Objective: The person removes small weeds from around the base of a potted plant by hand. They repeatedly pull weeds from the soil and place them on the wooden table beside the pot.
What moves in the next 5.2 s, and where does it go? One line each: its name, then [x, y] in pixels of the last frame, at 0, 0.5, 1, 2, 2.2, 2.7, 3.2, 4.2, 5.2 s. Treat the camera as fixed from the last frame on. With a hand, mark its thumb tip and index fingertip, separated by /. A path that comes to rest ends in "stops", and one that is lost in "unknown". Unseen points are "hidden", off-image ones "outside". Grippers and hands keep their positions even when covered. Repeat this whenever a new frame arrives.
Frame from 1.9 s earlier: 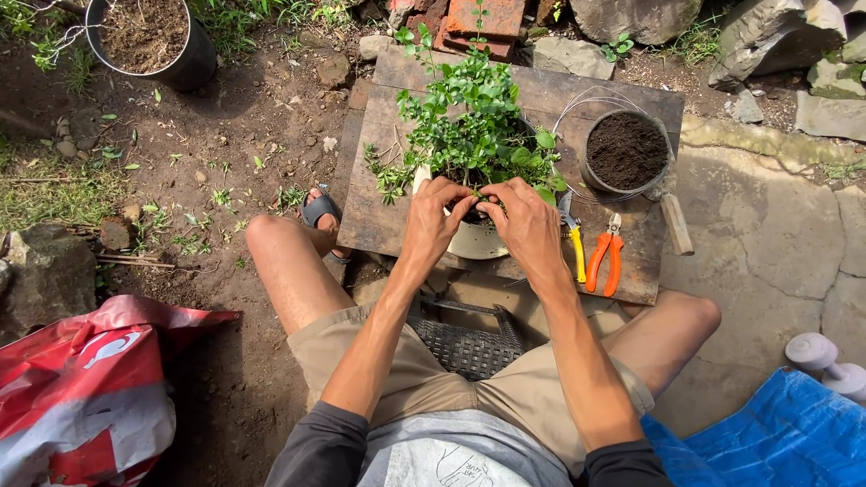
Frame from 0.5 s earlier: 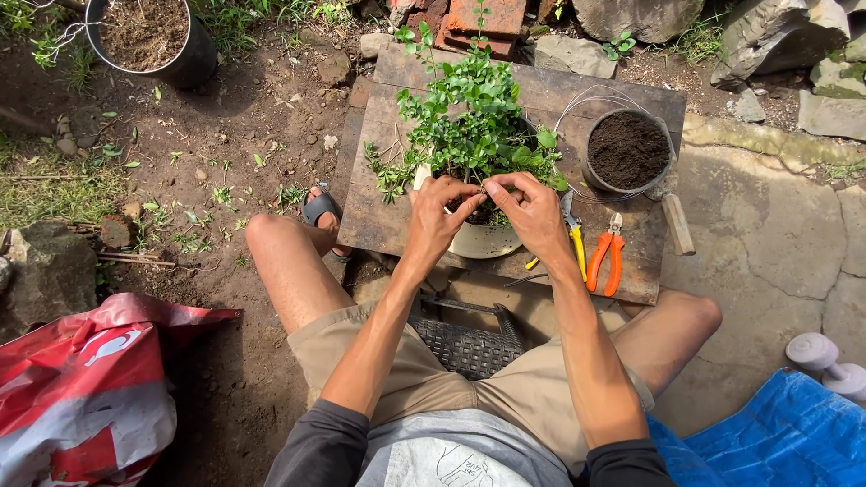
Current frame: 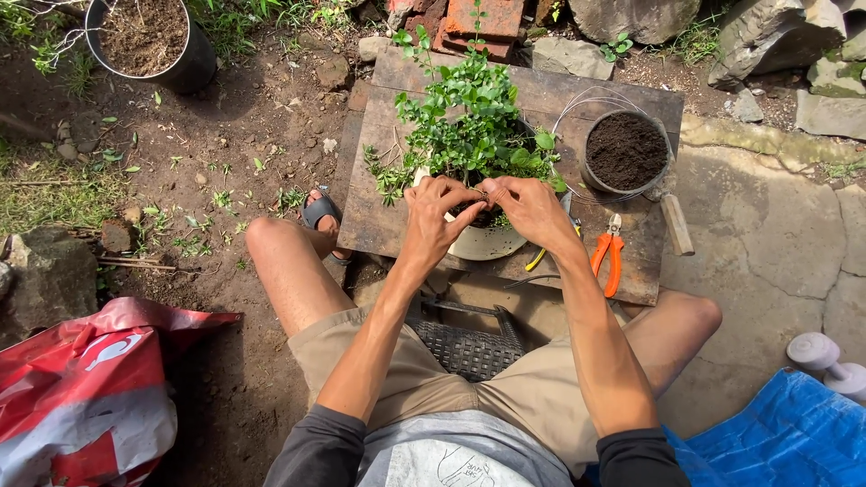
left hand: [481, 207]/[479, 201] [466, 203]/[466, 199] [464, 205]/[461, 202] [476, 207]/[471, 206] [467, 199]/[469, 196] [451, 189]/[445, 192] [441, 188]/[441, 189] [445, 190]/[442, 190] [441, 183]/[430, 184]
right hand: [486, 178]/[486, 198] [481, 184]/[481, 184] [481, 198]/[482, 194] [557, 141]/[548, 135] [570, 128]/[569, 125] [486, 205]/[488, 204] [455, 205]/[459, 207] [467, 192]/[467, 191] [562, 159]/[561, 155]

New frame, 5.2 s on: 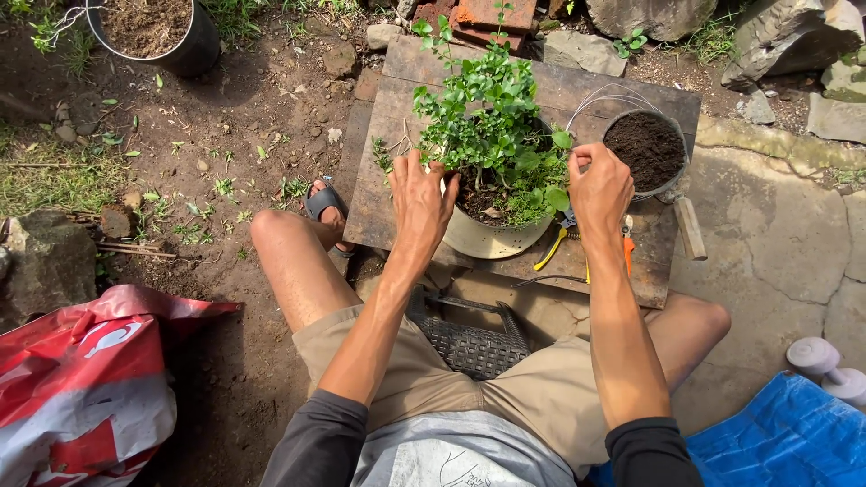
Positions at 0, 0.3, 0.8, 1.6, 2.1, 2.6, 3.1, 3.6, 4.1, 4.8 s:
left hand: [452, 179]/[441, 180] [462, 172]/[448, 180] [464, 170]/[449, 184] [463, 192]/[459, 191] [465, 186]/[466, 183] [468, 171]/[469, 169] [470, 173]/[466, 174] [464, 176]/[459, 176] [482, 200]/[480, 198] [464, 203]/[461, 199]
right hand: [578, 158]/[577, 154] [581, 147]/[579, 132] [581, 183]/[574, 172] [506, 207]/[500, 192] [525, 183]/[524, 181] [577, 132]/[576, 130] [583, 143]/[585, 117] [590, 208]/[588, 190] [492, 212]/[490, 193] [584, 132]/[583, 129]

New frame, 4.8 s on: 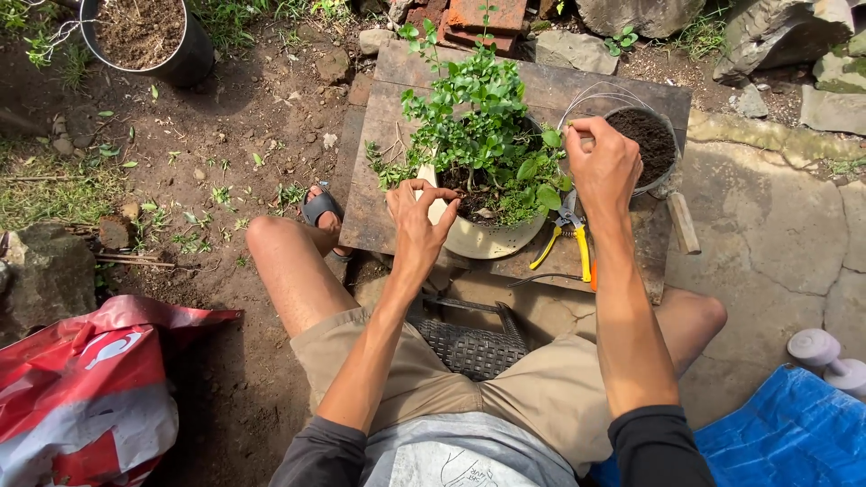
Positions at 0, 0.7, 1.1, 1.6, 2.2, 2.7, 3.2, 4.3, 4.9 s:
left hand: [455, 204]/[452, 201] [451, 196]/[448, 193] [479, 225]/[472, 216] [470, 219]/[462, 219] [467, 221]/[460, 219] [468, 221]/[462, 218] [467, 222]/[461, 218] [467, 220]/[462, 201] [446, 189]/[444, 193]
right hand: [571, 130]/[571, 128] [562, 162]/[553, 166] [559, 176]/[554, 178] [568, 196]/[578, 179] [501, 210]/[502, 208] [481, 207]/[484, 208] [478, 209]/[479, 210] [480, 204]/[478, 204] [493, 200]/[493, 199]

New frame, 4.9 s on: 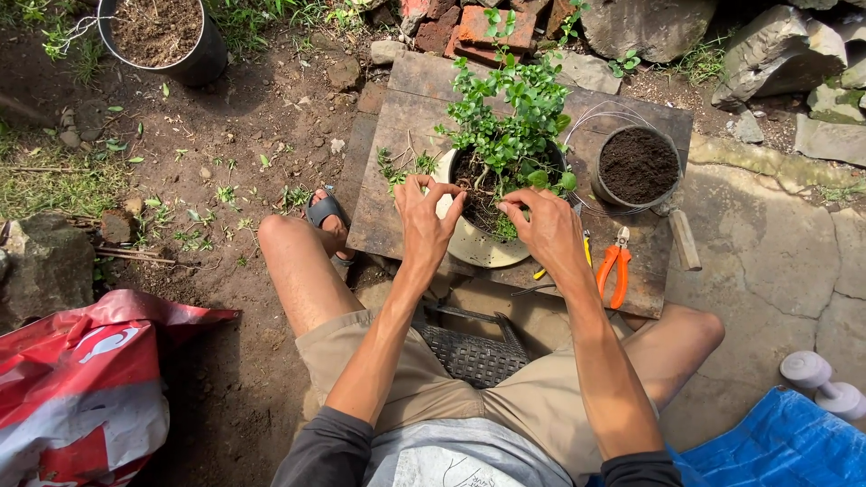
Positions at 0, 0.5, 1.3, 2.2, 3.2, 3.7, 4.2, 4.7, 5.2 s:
left hand: [461, 195]/[458, 199] [466, 199]/[462, 199] [466, 208]/[462, 206] [498, 214]/[488, 210] [487, 233]/[490, 233] [492, 239]/[493, 235] [484, 235]/[486, 235] [460, 221]/[464, 215] [508, 241]/[502, 227]
right hand: [507, 207]/[506, 207] [483, 213]/[489, 212] [493, 210]/[496, 208] [593, 171]/[599, 171] [586, 143]/[587, 142] [504, 227]/[503, 215] [521, 222]/[522, 213] [582, 192]/[577, 188] [561, 206]/[564, 208]

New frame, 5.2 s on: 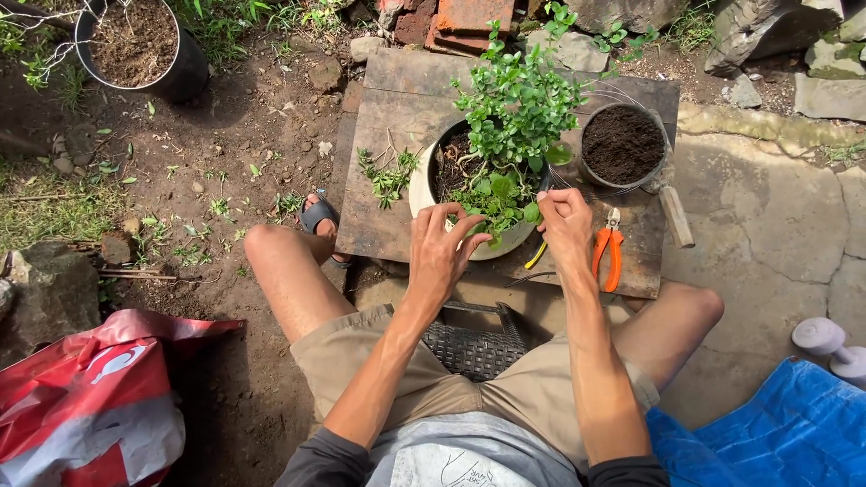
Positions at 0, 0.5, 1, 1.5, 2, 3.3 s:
left hand: [488, 236]/[481, 222] [483, 236]/[483, 234] [486, 210]/[465, 200] [460, 199]/[454, 203] [462, 204]/[455, 207] [489, 200]/[492, 184]
right hand: [542, 194]/[546, 197] [511, 224]/[519, 233] [523, 216]/[518, 231] [516, 225]/[509, 243] [479, 190]/[486, 188] [514, 196]/[514, 186]

